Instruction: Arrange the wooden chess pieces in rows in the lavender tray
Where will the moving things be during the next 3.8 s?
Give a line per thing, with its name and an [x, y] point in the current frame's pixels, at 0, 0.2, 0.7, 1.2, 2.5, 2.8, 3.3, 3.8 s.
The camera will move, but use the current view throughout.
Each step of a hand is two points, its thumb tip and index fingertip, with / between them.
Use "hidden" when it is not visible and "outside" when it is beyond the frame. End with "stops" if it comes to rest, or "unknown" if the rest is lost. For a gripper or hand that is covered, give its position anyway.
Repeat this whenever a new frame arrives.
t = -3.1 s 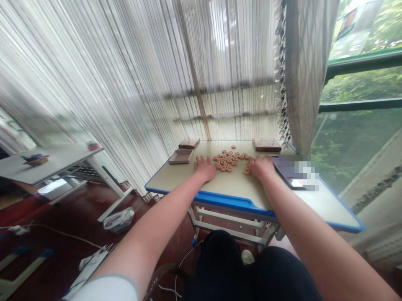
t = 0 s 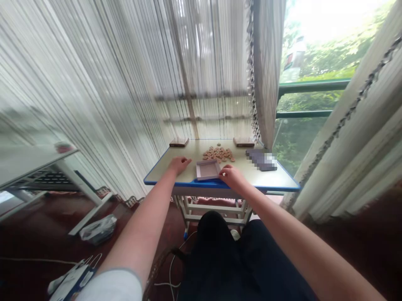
lavender tray: [208, 171] [223, 172] [226, 169] [227, 159] stops
left hand: [191, 159]/[188, 161] [197, 161]/[191, 164] [211, 145]/[207, 151] [214, 148]/[211, 151] [217, 162]/[215, 164] stops
right hand: [219, 175]/[218, 176] [229, 182]/[230, 183] [232, 163]/[232, 164] [228, 156]/[227, 157] [218, 165]/[216, 166] [218, 165]/[217, 166] [227, 151]/[224, 150] [229, 153]/[225, 154]

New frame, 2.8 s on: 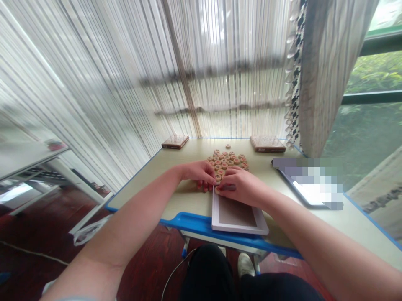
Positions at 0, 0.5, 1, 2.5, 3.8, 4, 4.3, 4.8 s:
round wooden chess piece: hidden hidden [241, 165] [221, 193] [220, 189] stops
left hand: [219, 186]/[215, 186] [220, 183]/[215, 185] [222, 184]/[218, 185] [219, 179]/[213, 180] [220, 178]/[216, 179] [220, 175]/[216, 179] [224, 158]/[226, 157] [220, 157]/[223, 159]
right hand: [220, 192]/[219, 191] [238, 163]/[234, 160] [242, 165]/[236, 165] [224, 197]/[221, 189] [224, 182]/[219, 182] [228, 177]/[223, 176] [235, 168]/[229, 165] [236, 167]/[230, 160]

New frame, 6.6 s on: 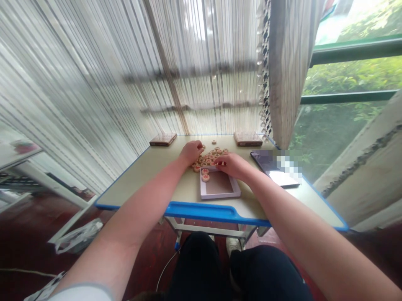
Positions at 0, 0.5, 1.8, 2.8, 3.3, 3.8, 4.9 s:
left hand: [203, 149]/[202, 149] [210, 146]/[209, 143] [215, 144]/[212, 142] [216, 145]/[214, 144] [217, 145]/[215, 144] [204, 158]/[203, 155] [192, 158]/[191, 157]
right hand: [217, 166]/[213, 164] [222, 161]/[219, 161] [285, 165]/[277, 159] [275, 156]/[271, 154] [282, 163]/[274, 154] [285, 158]/[278, 152] [213, 168]/[212, 163]

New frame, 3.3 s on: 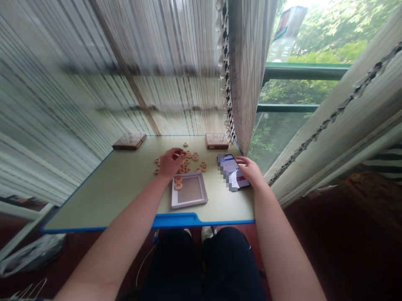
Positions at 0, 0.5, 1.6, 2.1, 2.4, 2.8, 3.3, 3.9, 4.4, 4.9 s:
left hand: [185, 154]/[183, 152] [171, 169]/[170, 165] [159, 170]/[159, 167] [156, 170]/[157, 167] [155, 169]/[157, 167] [156, 168]/[158, 163] [178, 164]/[182, 162] [158, 157]/[165, 152] [157, 160]/[162, 155] [168, 162]/[166, 161]
right hand: [241, 167]/[236, 158] [241, 165]/[238, 158] [179, 178]/[179, 173] [179, 180]/[177, 176] [179, 180]/[177, 175] [190, 164]/[188, 161] [187, 167]/[184, 166] [185, 177]/[183, 178] [183, 165]/[184, 171] [196, 162]/[193, 161]

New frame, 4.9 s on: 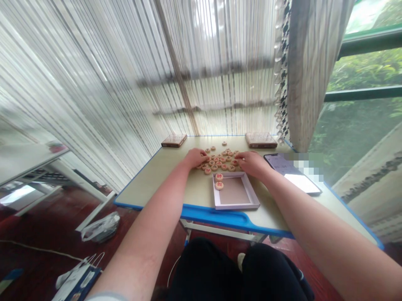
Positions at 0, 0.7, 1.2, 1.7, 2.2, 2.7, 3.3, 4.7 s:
round wooden chess piece: hidden hidden hidden hidden [237, 162] [219, 177] [218, 181] [218, 184]
left hand: [209, 158]/[206, 158] [209, 154]/[207, 155] [219, 162]/[218, 159] [218, 160]/[222, 157] [212, 156]/[217, 156] [209, 154]/[214, 154] [211, 156]/[215, 154] [211, 157]/[214, 155]
right hand: [239, 159]/[235, 159] [237, 161]/[233, 158] [234, 160]/[237, 161] [239, 160]/[237, 158] [236, 163]/[236, 162] [222, 181]/[218, 178] [220, 187]/[217, 184] [223, 185]/[225, 190]

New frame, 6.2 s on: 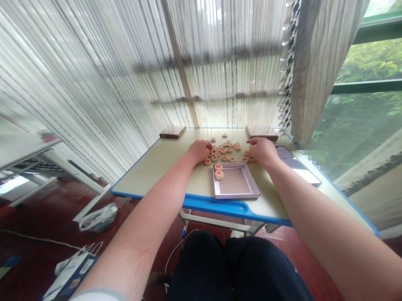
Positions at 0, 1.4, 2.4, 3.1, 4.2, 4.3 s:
round wooden chess piece: [247, 154] [231, 174] [221, 183] stops
right hand: [252, 148]/[247, 142] [231, 177]/[231, 171] [225, 186]/[230, 180] [226, 183]/[229, 177] [229, 180]/[225, 179] [228, 180]/[225, 179]

